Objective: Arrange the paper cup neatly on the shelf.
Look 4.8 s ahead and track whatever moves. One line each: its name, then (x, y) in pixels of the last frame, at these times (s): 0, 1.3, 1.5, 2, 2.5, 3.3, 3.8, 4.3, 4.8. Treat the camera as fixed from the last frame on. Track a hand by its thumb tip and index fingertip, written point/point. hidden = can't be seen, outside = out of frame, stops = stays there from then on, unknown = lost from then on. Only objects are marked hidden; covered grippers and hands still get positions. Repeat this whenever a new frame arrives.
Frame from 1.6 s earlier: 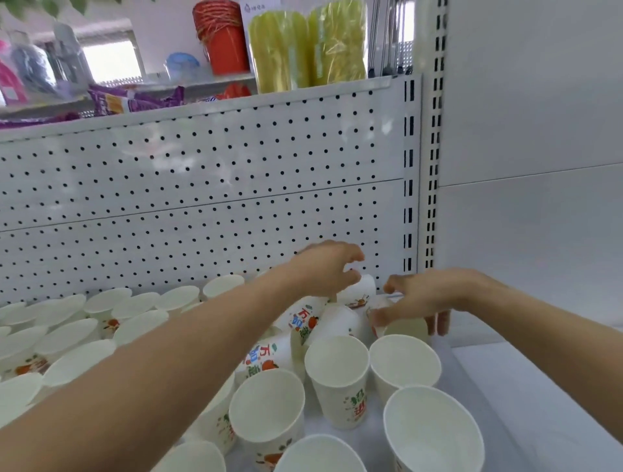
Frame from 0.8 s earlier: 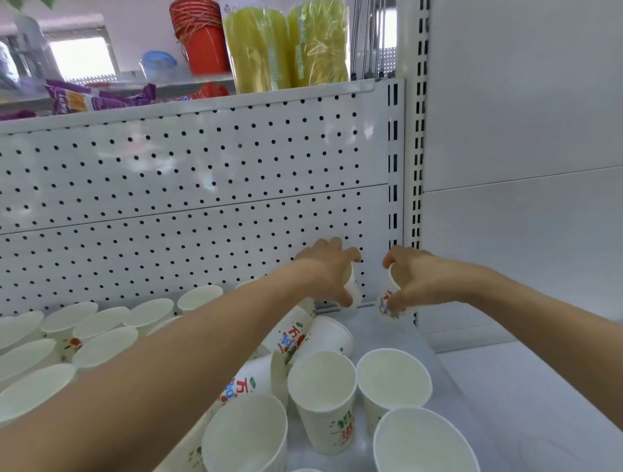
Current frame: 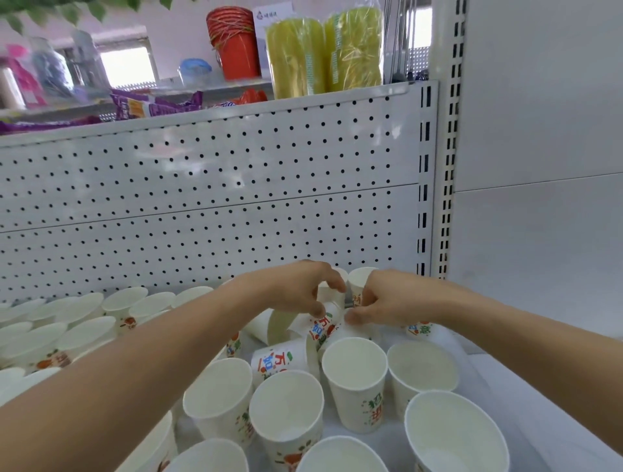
printed white paper cup: (419, 328) (419, 328) (419, 328) (419, 328) (415, 313) (412, 299) (406, 288) (402, 285) (396, 283)
printed white paper cup: (350, 329) (377, 329) (377, 329) (377, 329) (377, 329) (377, 329) (377, 319) (381, 328) (381, 328)
printed white paper cup: (319, 324) (265, 326) (260, 314) (255, 319) (253, 329) (306, 318) (296, 309) stops
printed white paper cup: (284, 360) (284, 360) (284, 360) (264, 372) (289, 357) stops
left hand: (324, 313)/(344, 289) (279, 301)/(259, 298) (257, 273)/(254, 287) (260, 286)/(262, 288) (264, 296)/(268, 297) (335, 315)/(348, 303) (355, 307)/(376, 294) (339, 271)/(357, 269) (318, 282)/(327, 283)
right hand: (346, 316)/(376, 320) (298, 362)/(271, 350) (293, 353)/(274, 352) (279, 358)/(254, 351) (279, 327)/(299, 332) (408, 301)/(391, 270) (404, 295)/(396, 268) (408, 285)/(404, 284) (402, 286)/(401, 284)

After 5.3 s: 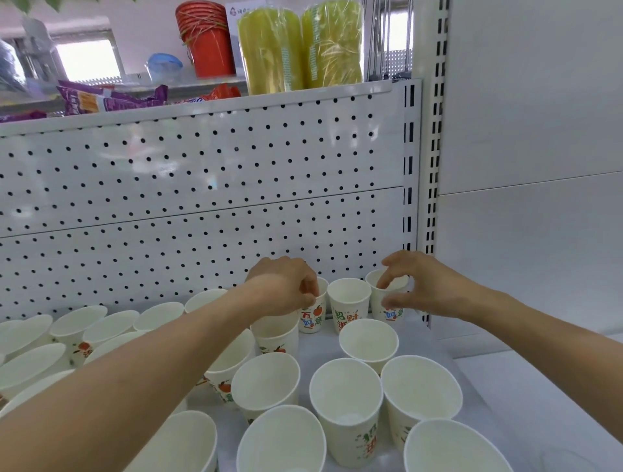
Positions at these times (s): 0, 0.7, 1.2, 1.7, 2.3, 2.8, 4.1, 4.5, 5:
printed white paper cup: (369, 343) (369, 343) (369, 343) (369, 343) (369, 343) (366, 341) (401, 321) stops
printed white paper cup: (276, 334) (287, 327) (280, 339) (280, 339) (280, 339) (283, 337) (355, 326) (355, 329) (345, 362)
printed white paper cup: (312, 307) (295, 306) stops
left hand: (314, 296)/(315, 295) (288, 340)/(290, 342) (237, 286)/(250, 284) (220, 312)/(219, 309) (238, 299)/(243, 289) (297, 355)/(299, 315) (378, 317)/(347, 291) (379, 320)/(346, 291) (362, 299)/(337, 277)
right hand: (382, 302)/(379, 290) (347, 301)/(343, 295) (328, 280)/(320, 275) (247, 306)/(252, 303) (257, 281)/(256, 278) (371, 361)/(333, 326) (392, 322)/(396, 296) (390, 320)/(394, 294) (391, 309)/(390, 289)

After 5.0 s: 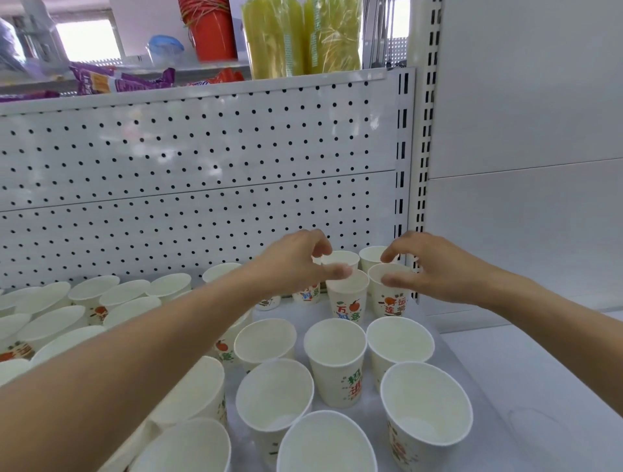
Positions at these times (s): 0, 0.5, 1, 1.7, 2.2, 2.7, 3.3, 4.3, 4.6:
printed white paper cup: (265, 343) (268, 342) (256, 319) (262, 311) (261, 310) (257, 310) stops
printed white paper cup: (336, 359) (329, 358) (300, 307) (302, 303) (301, 304) (297, 306) (296, 307) (304, 328) (304, 328)
left hand: (353, 268)/(332, 251) (263, 364)/(292, 305) (270, 312)/(263, 279) (268, 314)/(265, 273) (268, 314)/(264, 271) (266, 307)/(252, 272) (273, 305)/(252, 269) (300, 377)/(343, 337) (284, 455)/(341, 375)
right hand: (379, 278)/(380, 262) (331, 374)/(297, 320) (283, 308)/(292, 280) (292, 297)/(297, 296) (302, 286)/(299, 282) (291, 297)/(297, 299) (293, 296)/(302, 301) (408, 340)/(374, 321) (427, 382)/(367, 328)

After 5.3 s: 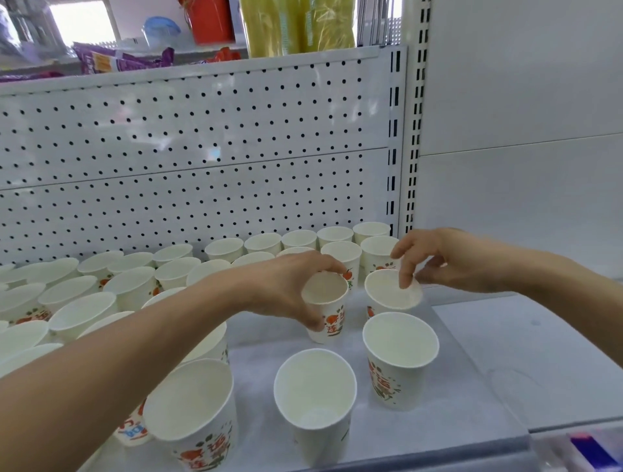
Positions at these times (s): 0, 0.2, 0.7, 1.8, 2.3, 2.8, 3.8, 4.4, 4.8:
printed white paper cup: (325, 306) (323, 304) (342, 298) (346, 290) stops
printed white paper cup: (392, 292) (389, 296) (399, 293) (396, 283) (402, 276) stops
printed white paper cup: (399, 356) (399, 356) (399, 356) (399, 356) (399, 356) (401, 358) (426, 319) (423, 318) (423, 315)
printed white paper cup: (315, 403) (315, 403) (315, 403) (315, 403) (315, 403) (324, 404) (359, 322) (360, 322) (364, 326)
left hand: (327, 321)/(347, 265) (339, 318)/(340, 261) (358, 300)/(350, 260) (359, 287)/(341, 252) (359, 253)/(341, 226) (408, 445)/(303, 329) (395, 350)/(344, 293) (393, 350)/(342, 293) (375, 440)/(310, 383)
right hand: (412, 276)/(404, 292) (412, 263)/(393, 273) (403, 282)/(389, 279) (403, 289)/(400, 269) (415, 270)/(408, 242) (373, 383)/(393, 285) (411, 347)/(428, 271) (405, 346)/(426, 268) (423, 382)/(451, 295)

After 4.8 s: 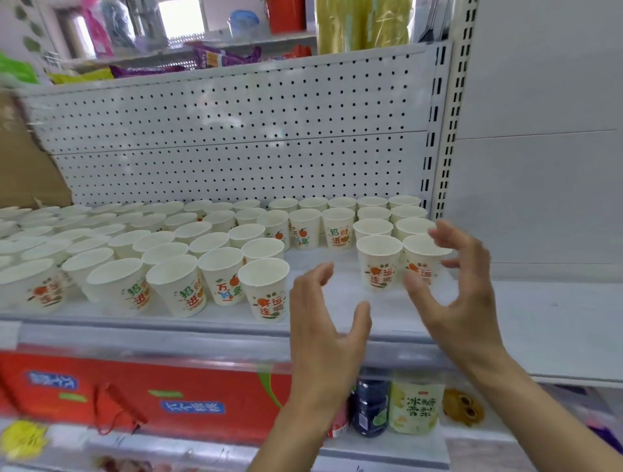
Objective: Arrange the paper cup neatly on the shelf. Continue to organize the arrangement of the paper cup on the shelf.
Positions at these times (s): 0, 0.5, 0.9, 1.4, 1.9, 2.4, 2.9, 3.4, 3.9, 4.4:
printed white paper cup: (265, 288) (263, 284) (293, 289) (362, 287) (439, 290) (439, 287) (434, 295) stops
printed white paper cup: (222, 275) (220, 274) (230, 269) (277, 274) (377, 285) (384, 284) (385, 289) stops
printed white paper cup: (263, 250) (263, 250) (263, 250) (263, 250) (263, 250) (263, 250) (263, 250) (263, 250) (266, 246) (297, 235)
printed white paper cup: (274, 226) (274, 226) (274, 226) (274, 226) (274, 226) (274, 226) (274, 226) (274, 226) (272, 229) (273, 239)
left hand: (369, 301)/(334, 263) (240, 289)/(207, 261) (253, 274)/(202, 255) (305, 285)/(251, 248) (402, 302)/(363, 250) (415, 303)/(373, 252) (324, 277)/(305, 239) (277, 227)/(281, 207) (279, 229)/(280, 206) (284, 241)/(274, 232)
right hand: (404, 272)/(433, 223) (235, 301)/(273, 235) (270, 306)/(302, 243) (338, 301)/(369, 247) (411, 302)/(448, 254) (413, 303)/(449, 250) (454, 247)/(458, 215) (286, 258)/(285, 213) (274, 263)/(272, 232) (304, 247)/(310, 222)

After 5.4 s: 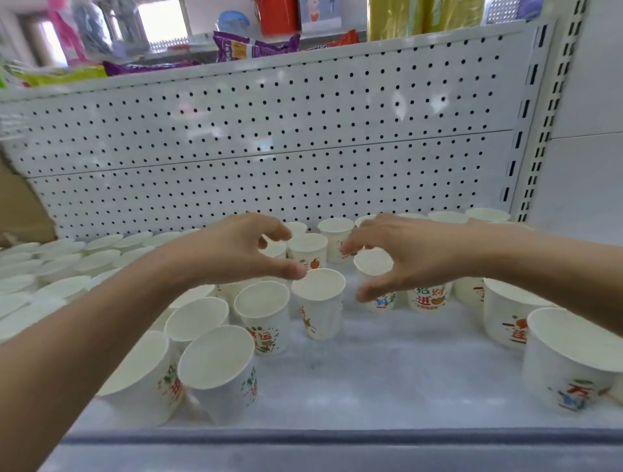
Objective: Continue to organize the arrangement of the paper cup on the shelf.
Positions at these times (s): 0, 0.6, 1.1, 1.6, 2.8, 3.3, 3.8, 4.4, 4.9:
printed white paper cup: (319, 303) (363, 312) (451, 338) (450, 325) (458, 304) stops
printed white paper cup: (264, 315) (286, 317) (373, 332) (381, 325) (386, 316) stops
printed white paper cup: (220, 373) (220, 373) (220, 373) (220, 373) (220, 373) (223, 363) (424, 341) (456, 380) (479, 369)
printed white paper cup: (142, 380) (142, 380) (142, 380) (142, 380) (142, 380) (130, 378) (260, 364) (378, 385) (388, 375)
left hand: (313, 271)/(298, 235) (305, 321)/(297, 275) (413, 335)/(374, 262) (418, 328)/(373, 264) (314, 385)/(291, 343) (168, 387)/(76, 342) (306, 389)/(245, 326) (392, 397)/(364, 326) (406, 380)/(393, 343)
right hand: (349, 295)/(334, 250) (370, 321)/(323, 273) (446, 337)/(405, 268) (434, 328)/(433, 279) (335, 388)/(329, 312) (182, 411)/(220, 307) (368, 372)/(445, 296) (495, 400)/(483, 336) (494, 383)/(485, 371)

